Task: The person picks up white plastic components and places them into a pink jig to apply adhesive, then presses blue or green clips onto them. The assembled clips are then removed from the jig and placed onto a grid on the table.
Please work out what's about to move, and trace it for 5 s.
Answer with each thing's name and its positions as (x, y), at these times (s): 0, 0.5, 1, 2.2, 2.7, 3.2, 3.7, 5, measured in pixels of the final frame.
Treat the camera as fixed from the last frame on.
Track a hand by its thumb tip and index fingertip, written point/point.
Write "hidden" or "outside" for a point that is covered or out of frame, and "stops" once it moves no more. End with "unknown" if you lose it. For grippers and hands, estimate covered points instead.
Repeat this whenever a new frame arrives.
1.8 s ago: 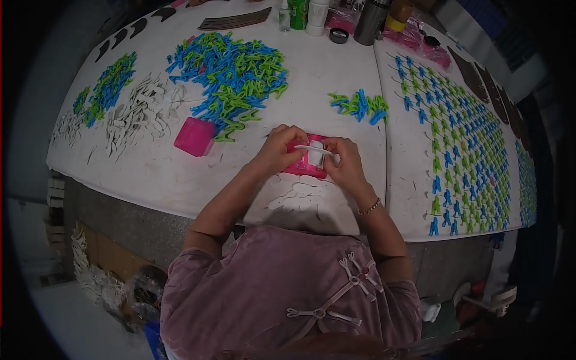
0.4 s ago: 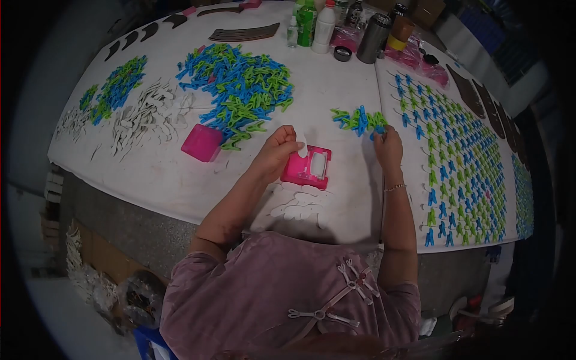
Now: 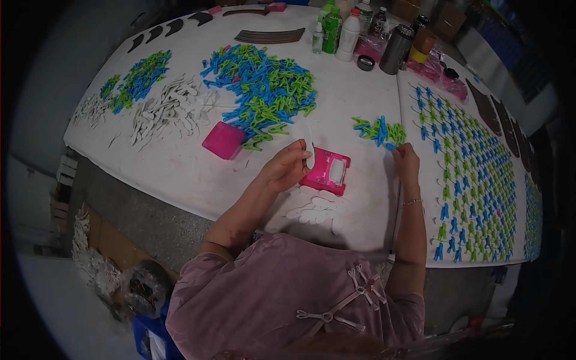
white plastic strip: (311, 153) (339, 174) (344, 176) (365, 178) (363, 179) (361, 180) (361, 180) (364, 167)
blue plastic clip: (392, 148) (377, 170) (363, 186) (380, 175) (376, 181) (375, 181) (374, 181) (375, 163)
left hand: (312, 151)/(311, 148) (333, 178)/(330, 162) (340, 189)/(343, 167) (330, 182)/(331, 172) (341, 195)/(340, 187) (343, 199)/(337, 189) (339, 195)/(334, 186) (222, 157)/(224, 154)
right hand: (394, 150)/(399, 149) (378, 180)/(389, 174) (364, 195)/(379, 183) (384, 178)/(379, 167) (377, 180)/(374, 167) (375, 181)/(372, 168) (375, 181)/(372, 168) (377, 164)/(375, 156)

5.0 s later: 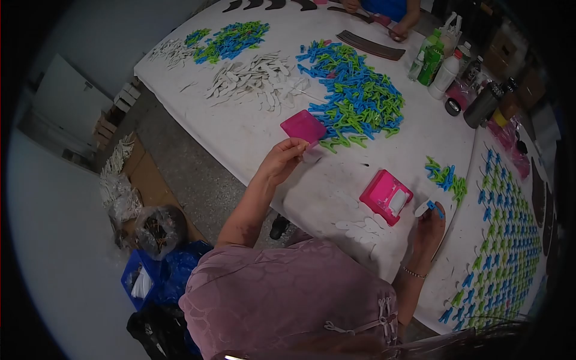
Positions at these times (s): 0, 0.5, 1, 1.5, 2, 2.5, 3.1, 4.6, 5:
white plastic strip: (423, 208) (423, 205) (425, 202) (418, 201) (403, 188) (401, 195) (414, 212) (479, 221) (479, 218)
blue plastic clip: (435, 209) (434, 207) (434, 208) (431, 203) (414, 189) (411, 192) (427, 211) (482, 230) (481, 229)
left hand: (301, 145)/(303, 143) (292, 85)/(284, 83) (294, 86)/(294, 81) (351, 145)/(354, 135) (360, 162)/(362, 155) (361, 164)/(362, 156) (361, 164)/(363, 157) stops
right hand: (435, 210)/(436, 202) (434, 208)/(435, 200) (438, 206)/(438, 200) (432, 203)/(434, 196) (407, 190)/(415, 180) (406, 194)/(411, 182) (426, 211)/(436, 208) (480, 233)/(477, 233) (493, 254)/(491, 254)

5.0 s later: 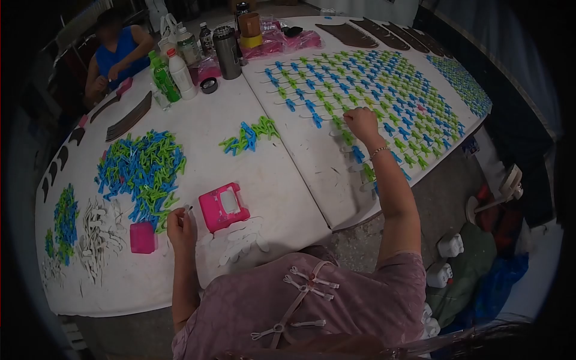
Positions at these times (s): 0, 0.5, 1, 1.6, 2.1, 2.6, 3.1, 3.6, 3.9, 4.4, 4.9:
white plastic strip: hidden hidden hidden hidden hidden hidden (206, 243) (195, 238) (207, 223) (211, 201) (220, 201)
left hand: (185, 216)/(183, 211) (186, 215)/(184, 212) (186, 215)/(184, 211) (186, 214)/(185, 212) (186, 215)/(185, 213) (177, 244)/(178, 241) (195, 248)/(189, 243) (189, 246)/(186, 243) (196, 227)/(197, 219) (197, 203)/(195, 200) (205, 209)/(201, 207)
right hand: (348, 117)/(347, 119) (345, 123)/(344, 127) (321, 121)/(323, 121) (322, 122)/(322, 123) (283, 158)/(285, 152) (286, 161)/(285, 156) (282, 162)/(280, 155) (255, 176)/(251, 172) (220, 220)/(217, 216) (224, 199)/(220, 195) (233, 198)/(226, 194)

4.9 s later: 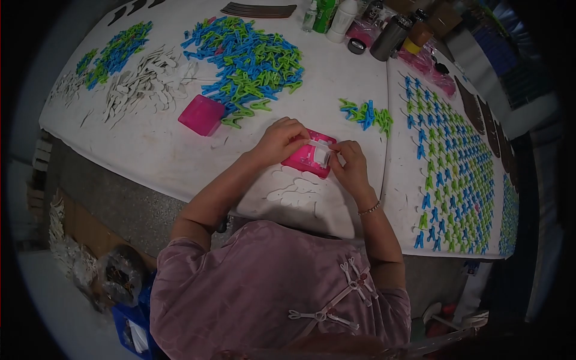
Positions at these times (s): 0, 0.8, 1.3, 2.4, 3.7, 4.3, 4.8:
white plastic strip: (321, 147) (335, 149) (331, 143) (330, 150) (322, 148) (336, 150) (393, 128)
blue plastic clip: hidden hidden hidden hidden (378, 147) (364, 163) (408, 138)
left hand: (305, 142)/(303, 138) (324, 150)/(323, 148) (323, 146)/(324, 137) (318, 150)/(322, 139) (322, 152)/(322, 135) (331, 163)/(334, 140) (291, 120)/(290, 109)
right hand: (334, 154)/(333, 147) (347, 147)/(348, 133) (328, 152)/(333, 133) (345, 157)/(345, 144) (379, 151)/(381, 141) (356, 172)/(363, 159) (406, 143)/(401, 146)

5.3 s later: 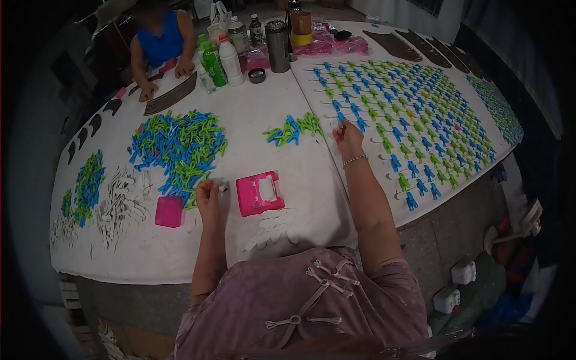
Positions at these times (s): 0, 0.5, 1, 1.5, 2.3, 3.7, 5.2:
white plastic strip: hidden hidden (258, 217) (260, 216) (256, 227) (269, 206) (277, 208)
left hand: (215, 184)/(212, 181) (216, 185)/(213, 182) (236, 218)/(235, 217) (236, 220)/(234, 219) (244, 218)/(248, 214) (261, 213)/(268, 215) (272, 220)/(277, 220)
right hand: (344, 121)/(343, 123) (344, 119)/(341, 122) (299, 173)/(302, 175) (289, 215)/(285, 210) (269, 229)/(261, 229) (278, 216)/(274, 214) (284, 222)/(281, 218)

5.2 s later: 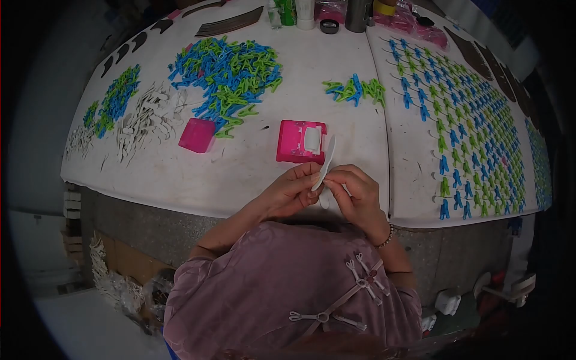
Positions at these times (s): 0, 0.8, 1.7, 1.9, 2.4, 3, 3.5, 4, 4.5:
white plastic strip: (326, 164) (328, 167) (330, 169) (329, 171) (332, 172) (333, 169) (332, 171) (333, 168) (338, 172)
left hand: (315, 175)/(320, 177) (317, 178)/(317, 180) (319, 177)/(318, 179) (320, 178)/(319, 181) (322, 179)/(320, 182) (322, 177)/(321, 179) (321, 178)/(320, 179) (324, 176)/(327, 179) (326, 177)/(331, 181)
right hand: (329, 182)/(328, 175) (331, 185)/(330, 180) (334, 187)/(333, 182) (332, 187)/(331, 181) (335, 188)/(333, 183) (337, 187)/(335, 182) (334, 191)/(336, 185) (355, 168)/(358, 167) (337, 182)/(341, 178)

